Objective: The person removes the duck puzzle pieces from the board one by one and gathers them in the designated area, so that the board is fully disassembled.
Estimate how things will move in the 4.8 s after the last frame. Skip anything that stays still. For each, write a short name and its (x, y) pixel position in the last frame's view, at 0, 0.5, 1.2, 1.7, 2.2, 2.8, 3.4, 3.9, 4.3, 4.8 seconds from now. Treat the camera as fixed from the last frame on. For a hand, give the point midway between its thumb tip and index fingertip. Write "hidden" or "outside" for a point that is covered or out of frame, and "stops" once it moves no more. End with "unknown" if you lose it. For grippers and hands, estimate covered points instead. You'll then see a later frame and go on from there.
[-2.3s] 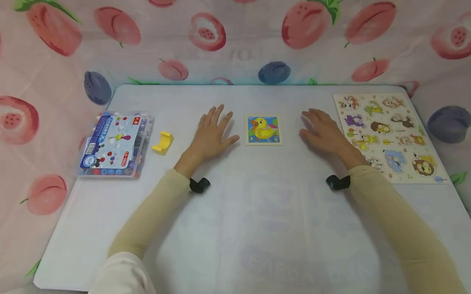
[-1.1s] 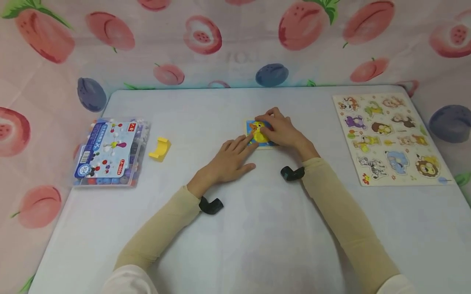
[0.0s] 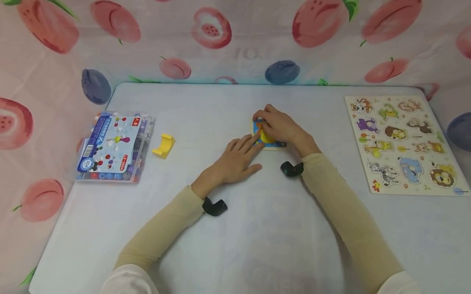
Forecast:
blue puzzle piece with orange beak: (257, 125) (257, 125) (257, 125) (257, 125) (259, 123) (266, 122) (298, 124) (301, 124) stops
right hand: (259, 122) (261, 126) (263, 124) (255, 122) (258, 119) (269, 118) (299, 118) (302, 119) (300, 117) (276, 122)

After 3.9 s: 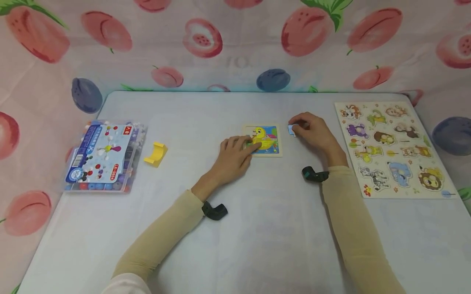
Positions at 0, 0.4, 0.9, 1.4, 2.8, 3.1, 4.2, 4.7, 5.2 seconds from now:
duck head puzzle piece: (260, 131) (260, 131) (260, 131) (260, 131) (260, 130) (260, 129) (261, 129) (271, 124) (304, 128)
left hand: (257, 149) (257, 149) (257, 149) (256, 149) (259, 146) (260, 145) (269, 143) stops
right hand: (293, 125) (291, 123) (268, 128) (257, 130) (261, 125) (264, 123) (261, 126) (273, 119) (306, 122)

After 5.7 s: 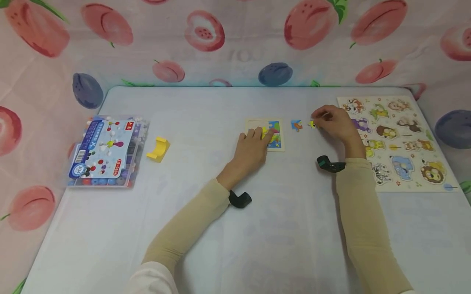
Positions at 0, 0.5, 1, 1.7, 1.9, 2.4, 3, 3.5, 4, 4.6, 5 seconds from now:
blue and green corner puzzle piece: (274, 126) (274, 126) (274, 126) (273, 126) (273, 126) (275, 122) (299, 116) (329, 123) (332, 125) stops
left hand: (271, 138) (269, 140) (270, 140) (271, 144) (272, 143) (273, 144) (273, 144) (273, 144) (274, 144) (268, 148) (266, 149)
right hand: (315, 118) (290, 117) (274, 125) (274, 125) (274, 125) (274, 127) (300, 113) (328, 117) (319, 116) (271, 126) (262, 128)

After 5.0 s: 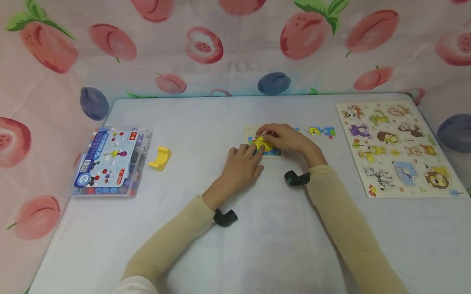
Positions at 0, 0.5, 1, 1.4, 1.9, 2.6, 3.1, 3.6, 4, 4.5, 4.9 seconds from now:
blue and yellow duck chest puzzle piece: (253, 140) (255, 142) (255, 141) (256, 142) (255, 143) (289, 139) (298, 144) (298, 144) hidden hidden hidden
right hand: (261, 135) (259, 139) (259, 138) (260, 136) (257, 138) (292, 134) (301, 141) (300, 139) (280, 140) (266, 138) (267, 136)

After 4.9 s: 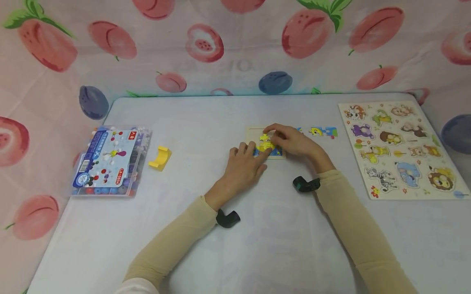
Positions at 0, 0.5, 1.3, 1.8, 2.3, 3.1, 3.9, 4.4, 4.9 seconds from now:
yellow duck body puzzle piece: (265, 140) (267, 139) (299, 139) (317, 143) (319, 146) hidden hidden hidden hidden
right hand: (268, 136) (270, 135) (301, 132) (318, 137) (319, 138) (283, 138) (281, 139) stops

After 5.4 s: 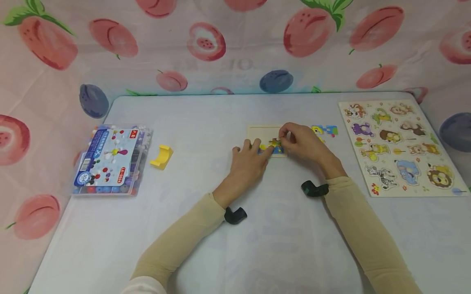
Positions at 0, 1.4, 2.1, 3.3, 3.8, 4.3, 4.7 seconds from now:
pink and yellow duck tail puzzle piece: (277, 141) (310, 132) (336, 143) hidden (336, 144) stops
right hand: (282, 139) (317, 127) (341, 139) (298, 135) (261, 143) stops

